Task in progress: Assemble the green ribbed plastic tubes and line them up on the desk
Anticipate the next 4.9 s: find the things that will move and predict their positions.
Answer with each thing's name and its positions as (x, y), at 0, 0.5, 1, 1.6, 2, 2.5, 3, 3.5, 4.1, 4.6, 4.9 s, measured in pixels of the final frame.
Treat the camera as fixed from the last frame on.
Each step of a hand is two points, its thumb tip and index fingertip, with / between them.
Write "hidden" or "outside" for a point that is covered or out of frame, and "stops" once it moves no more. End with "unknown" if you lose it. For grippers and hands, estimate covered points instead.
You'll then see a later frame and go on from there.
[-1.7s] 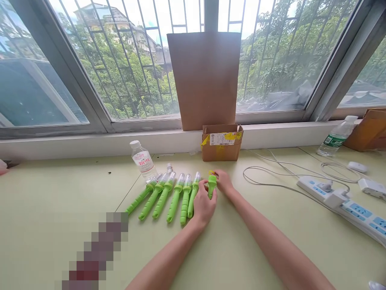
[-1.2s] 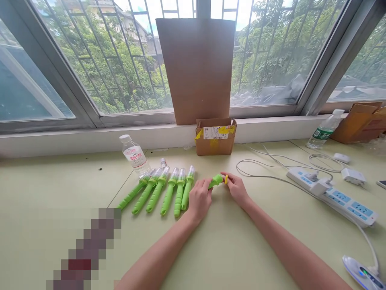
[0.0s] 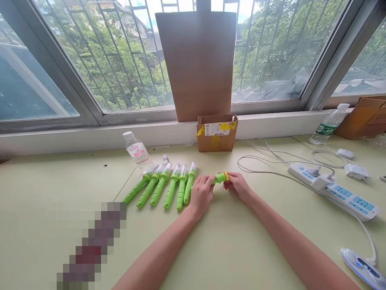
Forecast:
right hand: (224, 176)/(218, 176) (226, 175)/(218, 174) (226, 173)/(219, 173) (225, 171)/(218, 175) (224, 173)/(217, 176) (225, 172)/(217, 175) (225, 172)/(221, 169) (219, 179)/(219, 172) (218, 180)/(225, 177) stops

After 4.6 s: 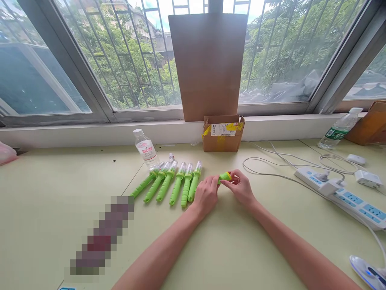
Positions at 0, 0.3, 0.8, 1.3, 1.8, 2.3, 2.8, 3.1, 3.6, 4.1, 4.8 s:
small yellow plastic ring: (229, 176) (229, 174) (229, 174) (229, 176) (233, 174) (236, 171) (235, 172) (234, 172) (234, 173) stops
left hand: (217, 184)/(219, 177) (218, 184)/(219, 177) (222, 183)/(221, 177) (226, 188)/(221, 179) (224, 188)/(222, 180) (220, 184)/(219, 180) (219, 181)/(216, 183) (216, 178)/(215, 184) (220, 182)/(214, 181) (217, 179)/(212, 181) (216, 177)/(211, 178)
right hand: (223, 182)/(231, 180) (223, 181)/(231, 180) (223, 182)/(232, 178) (223, 181)/(232, 178) (227, 176)/(236, 176) (230, 173)/(239, 173) (228, 175)/(237, 174) (228, 176)/(237, 174) (229, 175)/(237, 175) (228, 177)/(236, 176) (230, 173)/(235, 176)

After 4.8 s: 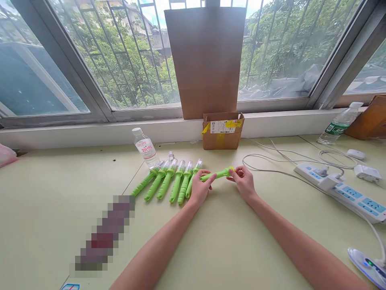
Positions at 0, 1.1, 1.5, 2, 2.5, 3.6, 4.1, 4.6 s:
right hand: (230, 171)/(235, 173) (224, 176)/(233, 173) (226, 174)/(234, 173) (226, 175)/(234, 174) (226, 176)/(233, 174) (225, 176)/(232, 175) (227, 173)/(234, 172) (227, 173)/(233, 174)

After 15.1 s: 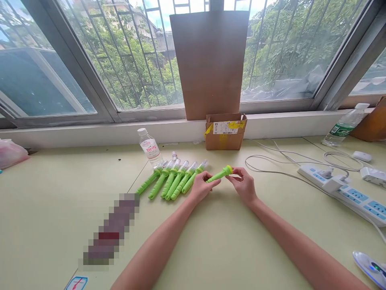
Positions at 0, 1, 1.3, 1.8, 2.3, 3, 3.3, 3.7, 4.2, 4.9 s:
left hand: (221, 180)/(215, 182) (220, 179)/(217, 186) (213, 171)/(213, 175) (211, 170)/(210, 173) (211, 169)/(206, 179) (219, 180)/(217, 176) (220, 179)/(217, 175) (219, 178)/(217, 177) (218, 178)/(216, 176) (214, 179)/(216, 176)

